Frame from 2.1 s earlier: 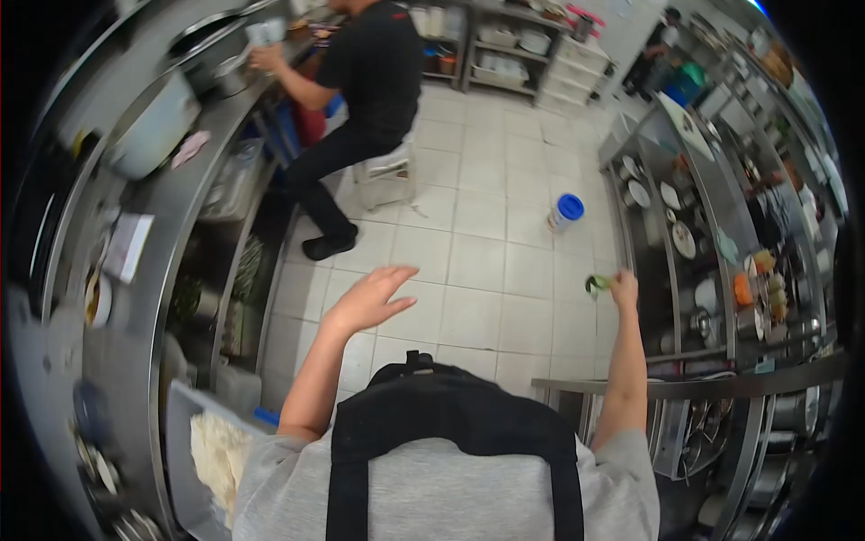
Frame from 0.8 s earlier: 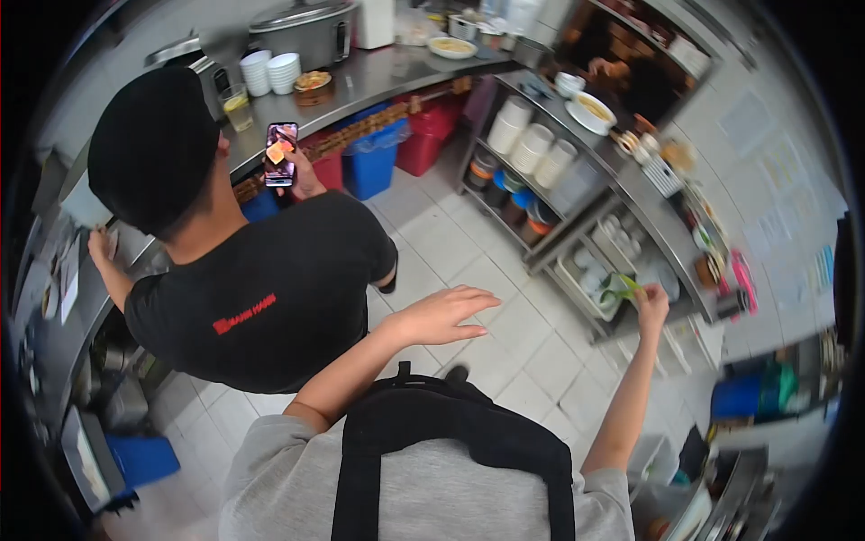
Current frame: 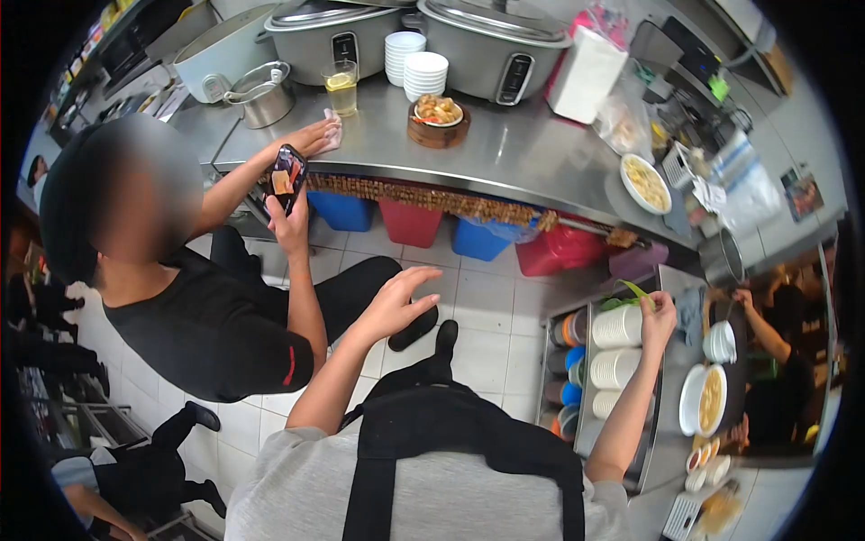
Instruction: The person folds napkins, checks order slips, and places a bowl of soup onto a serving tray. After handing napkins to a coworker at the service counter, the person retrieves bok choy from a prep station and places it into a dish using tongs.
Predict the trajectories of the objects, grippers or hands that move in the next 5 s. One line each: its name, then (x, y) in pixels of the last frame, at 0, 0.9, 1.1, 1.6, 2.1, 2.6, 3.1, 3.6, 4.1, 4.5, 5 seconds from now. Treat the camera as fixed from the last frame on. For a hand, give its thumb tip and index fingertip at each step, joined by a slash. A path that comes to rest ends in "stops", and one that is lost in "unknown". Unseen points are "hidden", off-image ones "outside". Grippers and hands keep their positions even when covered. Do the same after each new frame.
green bok choy stalk: (631, 291) (547, 112) (539, 106) (522, 107) (515, 101) (504, 96) (508, 96) (515, 97) (520, 108) (528, 112) (513, 139)
small metal bowl: hidden hidden hidden hidden (261, 101) (258, 78) (270, 68) (271, 64) (249, 69) (305, 74) (468, 198)
left hand: (435, 295)/(437, 270) (364, 65)/(352, 58) (309, 25)/(300, 21) (253, 75)/(249, 76) (248, 94)/(248, 89) (246, 65)/(249, 56) (260, 58)/(264, 52) (259, 57)/(263, 49) (243, 73)/(230, 75) (310, 79)/(303, 82) (446, 190)/(447, 196)
right hand: (644, 295)/(649, 296) (562, 107)/(565, 104) (549, 102)/(552, 97) (530, 105)/(534, 100) (524, 99)/(528, 94) (515, 94)/(519, 89) (523, 91)/(526, 87) (527, 95)/(532, 89) (532, 103)/(536, 99) (540, 108)/(542, 105) (522, 129)/(519, 121)

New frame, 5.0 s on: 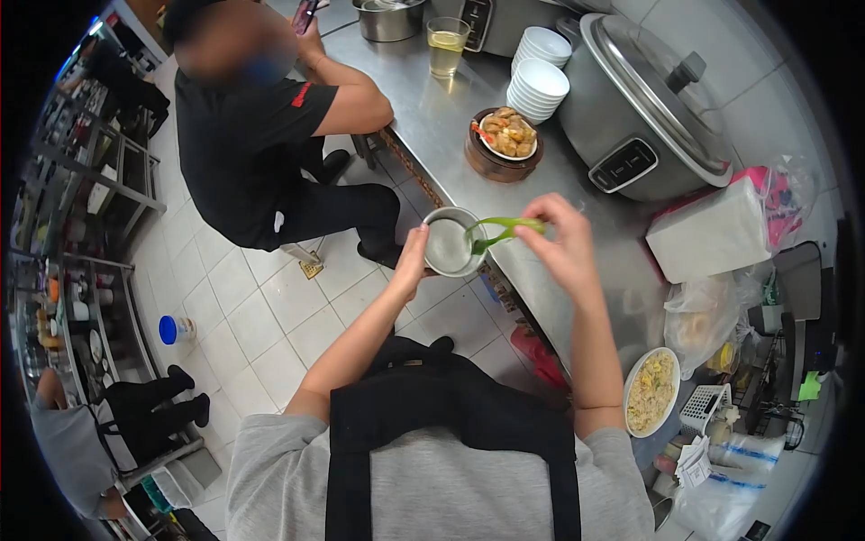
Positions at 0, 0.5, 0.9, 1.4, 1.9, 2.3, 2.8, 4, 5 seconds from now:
green bok choy stalk: (497, 230) (431, 253) (419, 206) (432, 156) (434, 147) (423, 152) (441, 181) (540, 226) (540, 226)
small metal bowl: (451, 242) (434, 257) (421, 209) (433, 157) (435, 148) (425, 152) (441, 184) (540, 228) (540, 228)
metal tongs: hidden hidden hidden hidden hidden hidden outside (567, 148) (521, 156)
left hand: (420, 219)/(432, 223) (393, 233)/(415, 237) (381, 183)/(400, 191) (403, 128)/(415, 138) (404, 120)/(416, 129) (399, 122)/(410, 134) (428, 149)/(433, 158) (461, 102)/(475, 124) (452, 130)/(454, 120)
right hand: (521, 226)/(529, 214) (485, 227)/(490, 208) (468, 12)/(470, 6) outside outside outside outside (551, 152)/(547, 158) (543, 169)/(546, 158)

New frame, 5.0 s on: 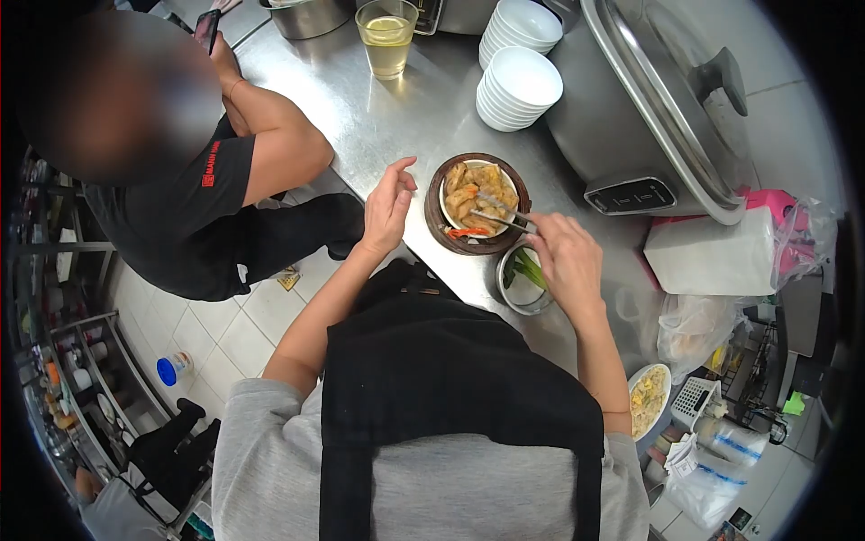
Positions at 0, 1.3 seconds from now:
metal tongs: (506, 216) (543, 202)
right hand: (534, 234)/(538, 217) (567, 218)/(570, 207)

